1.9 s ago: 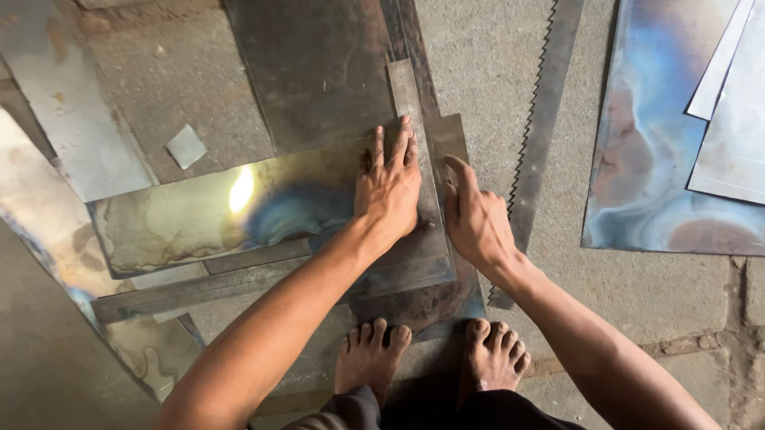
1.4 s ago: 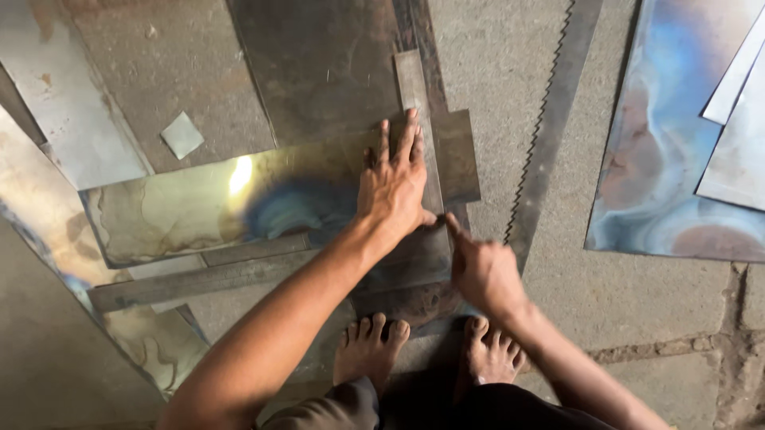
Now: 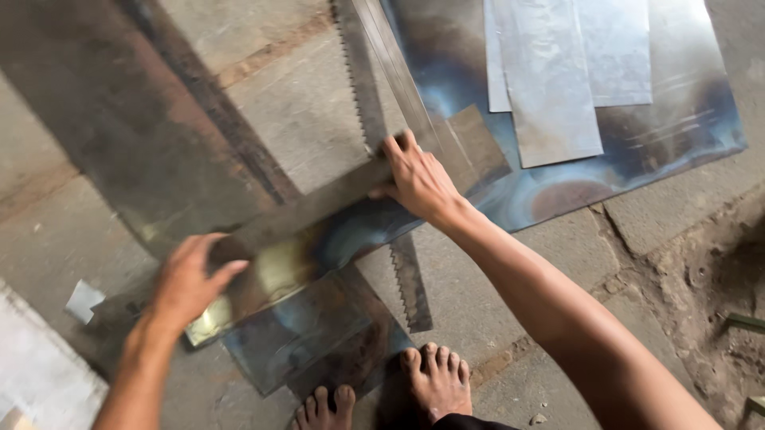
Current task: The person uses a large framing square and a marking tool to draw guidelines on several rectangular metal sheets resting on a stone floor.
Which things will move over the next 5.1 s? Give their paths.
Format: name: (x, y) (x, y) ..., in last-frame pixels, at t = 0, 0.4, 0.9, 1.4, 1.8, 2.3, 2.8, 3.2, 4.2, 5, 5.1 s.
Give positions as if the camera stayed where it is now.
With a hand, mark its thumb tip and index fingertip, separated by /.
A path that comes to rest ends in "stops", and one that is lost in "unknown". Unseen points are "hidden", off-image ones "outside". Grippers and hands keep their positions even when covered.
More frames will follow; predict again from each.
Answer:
steel framing square: (329, 199) (323, 172) (320, 180) (339, 174) (333, 177) (334, 183) (334, 181) (338, 177) (360, 199) (369, 201) (362, 201)
small white-ended marking tool: hidden (372, 122) (381, 138) (313, 216) (302, 225) (288, 237) (287, 236) (315, 215) (393, 157) (336, 241) (337, 239)
left hand: (245, 262)/(226, 233) (202, 263)/(181, 239) (217, 262)/(191, 235) (224, 258)/(208, 231) (222, 262)/(206, 237) (224, 265)/(209, 239) (225, 265)/(210, 240) (225, 254)/(209, 236) (246, 287)/(225, 261) (257, 281)/(234, 262) (255, 282)/(234, 264)
right hand: (375, 195)/(385, 148) (372, 160)/(379, 113) (378, 158)/(383, 118) (319, 215)/(314, 206) (329, 210)/(337, 209) (294, 239)/(287, 230) (293, 241)/(288, 231) (317, 276)/(324, 265) (392, 193)/(400, 151) (346, 247)/(338, 234) (347, 246)/(339, 234)

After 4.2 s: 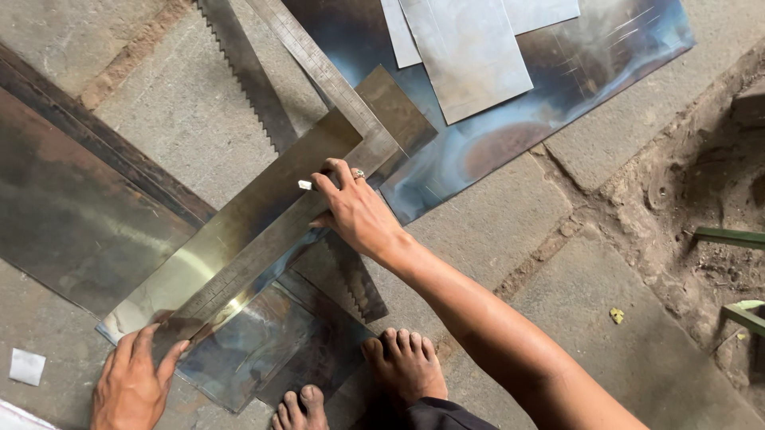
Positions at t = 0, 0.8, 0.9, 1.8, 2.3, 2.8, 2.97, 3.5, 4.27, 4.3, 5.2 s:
steel framing square: (287, 231) (292, 236) (284, 237) (270, 252) (273, 251) (186, 412) (163, 420) (173, 410) (166, 411) (165, 408) (148, 424)
small white-ended marking tool: (306, 185) (263, 288) (266, 282) (238, 311) hidden hidden hidden (242, 353) (238, 351) (238, 349) hidden
left hand: (182, 347)/(155, 324) (189, 342)/(160, 327) (188, 344)/(160, 330) (187, 346)/(161, 338) (187, 344)/(160, 331) outside outside (186, 426)/(142, 415) (188, 423)/(136, 407) (191, 421)/(134, 404) (256, 327)/(196, 256)
right hand: (314, 224)/(313, 177) (275, 292)/(263, 280) (279, 288)/(267, 278) (249, 316)/(238, 307) (286, 373)/(295, 356) (275, 356)/(255, 337) (256, 370)/(235, 343) (258, 360)/(237, 332) (258, 356)/(233, 325) (260, 354)/(234, 320) (282, 310)/(258, 289)

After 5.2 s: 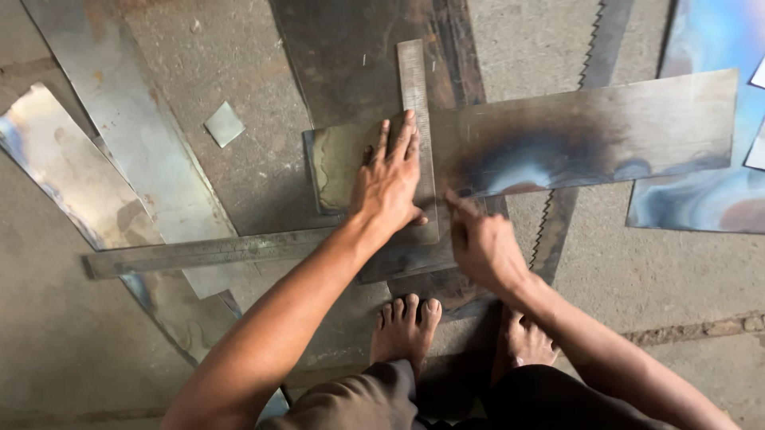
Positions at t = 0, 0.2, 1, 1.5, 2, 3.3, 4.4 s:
steel framing square: (299, 245) (281, 246) (330, 240) (331, 238) (334, 240) (325, 249) (389, 168)
small white-ended marking tool: hidden hidden (413, 230) (416, 230) (431, 226) hidden (461, 230)
left hand: (418, 224)/(410, 131) (369, 242)/(350, 194) (312, 260)/(283, 230) (312, 257)/(286, 226) (328, 263)/(287, 214) (319, 249)/(304, 215) (401, 187)/(397, 151)
right hand: (460, 225)/(449, 194) (428, 233)/(406, 203) (420, 243)/(423, 211) (422, 245)/(424, 212) (442, 235)/(439, 200) (437, 262)/(410, 215) (464, 239)/(462, 211)

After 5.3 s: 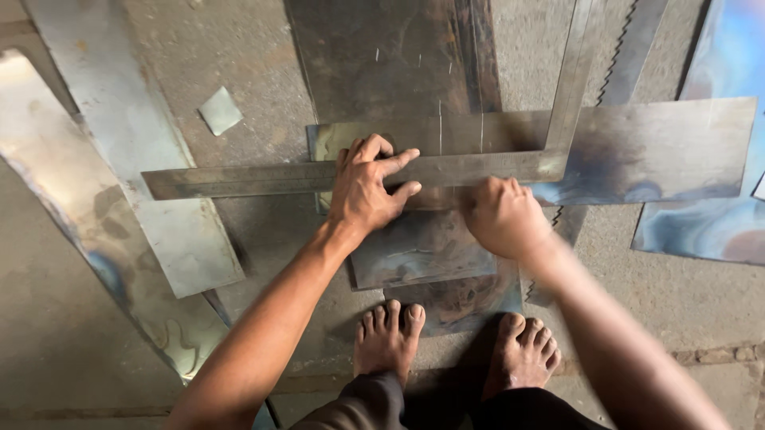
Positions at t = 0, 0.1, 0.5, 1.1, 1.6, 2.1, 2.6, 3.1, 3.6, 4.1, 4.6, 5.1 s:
steel framing square: (400, 171) (406, 169) (394, 109) (393, 109) (391, 107) (391, 109) (333, 246) (323, 240) (323, 242) (320, 241) (313, 258) (321, 247)
small white-ended marking tool: hidden hidden hidden hidden (453, 129) (441, 167) (431, 200) (421, 230) (421, 230) (420, 228) (473, 159) (524, 150)
left hand: (417, 191)/(415, 154) (421, 186)/(418, 149) (411, 128)/(405, 90) (404, 130)/(398, 92) (406, 128)/(398, 89) (403, 128)/(396, 91) (352, 270)/(343, 224) (324, 260)/(296, 229) (326, 262)/(299, 228) (325, 260)/(298, 226) (435, 214)/(429, 140) (453, 210)/(445, 126)
right hand: (454, 225)/(458, 227) (457, 285)/(460, 276) (465, 298)/(464, 289) (471, 272)/(471, 264) (455, 136)/(452, 120) (457, 199)/(454, 193) (435, 253)/(433, 210) (423, 246)/(426, 211) (422, 246)/(426, 210) (421, 246)/(426, 209) (493, 182)/(492, 155) (494, 228)/(490, 197)

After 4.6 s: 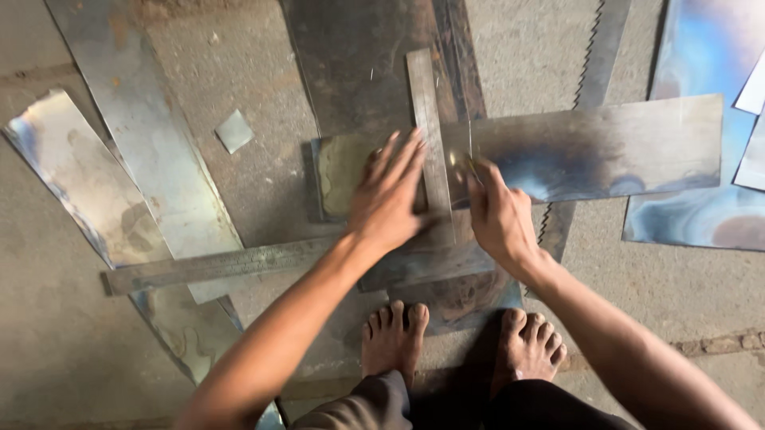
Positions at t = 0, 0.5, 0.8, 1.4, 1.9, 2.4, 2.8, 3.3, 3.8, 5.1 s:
steel framing square: (313, 253) (321, 243) (332, 251) (470, 165) (504, 166) (495, 174) (499, 172) (497, 175) (499, 173) (493, 181)
small white-ended marking tool: (458, 162) (504, 154) (533, 148) (595, 137) (612, 136) (564, 196) (561, 189) (583, 186) hidden hidden
left hand: (426, 214)/(418, 146) (442, 210)/(433, 134) (330, 245)/(317, 209) (415, 188)/(421, 152) (422, 190)/(429, 157) (418, 197)/(424, 163) (420, 198)/(429, 163) (419, 200)/(429, 167) (420, 198)/(432, 163) (419, 204)/(425, 171)
right hand: (476, 183)/(475, 159) (480, 227)/(478, 199) (433, 245)/(408, 208) (549, 178)/(604, 128) (571, 177)/(620, 131) (565, 208)/(569, 190) (566, 203)/(565, 186) (590, 200)/(587, 186) (596, 189)/(585, 185) (553, 224)/(567, 201)

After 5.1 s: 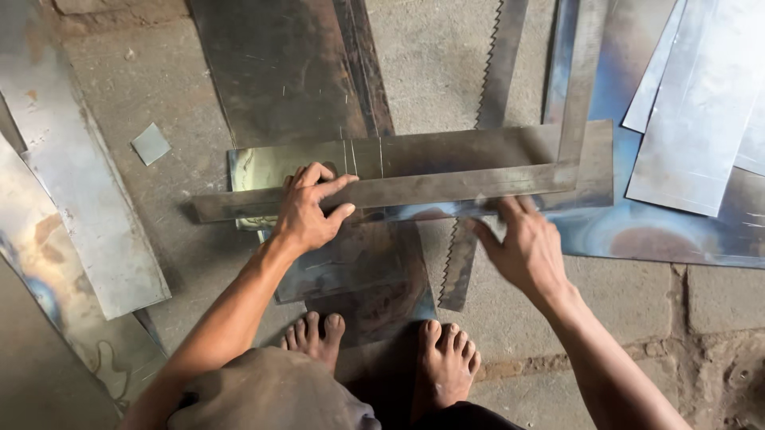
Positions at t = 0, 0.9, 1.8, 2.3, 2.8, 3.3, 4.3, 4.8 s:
steel framing square: (418, 189) (319, 254) (307, 255) (326, 241) (346, 250) (351, 250) (343, 231) (381, 229)
small white-ended marking tool: hidden hidden hidden hidden (448, 245) (448, 243) (498, 226) (525, 217)
left hand: (351, 212)/(355, 180) (258, 274)/(236, 242) (428, 226)/(449, 156) (261, 267)/(233, 225) (253, 273)/(229, 241) (256, 270)/(232, 239) (461, 227)/(479, 143) (377, 234)/(362, 207)
right hand: (474, 228)/(487, 206) (419, 267)/(423, 227) (470, 248)/(466, 206) (422, 259)/(427, 223) (451, 261)/(457, 224) (451, 261)/(459, 222) (509, 217)/(509, 171) (526, 226)/(514, 215)

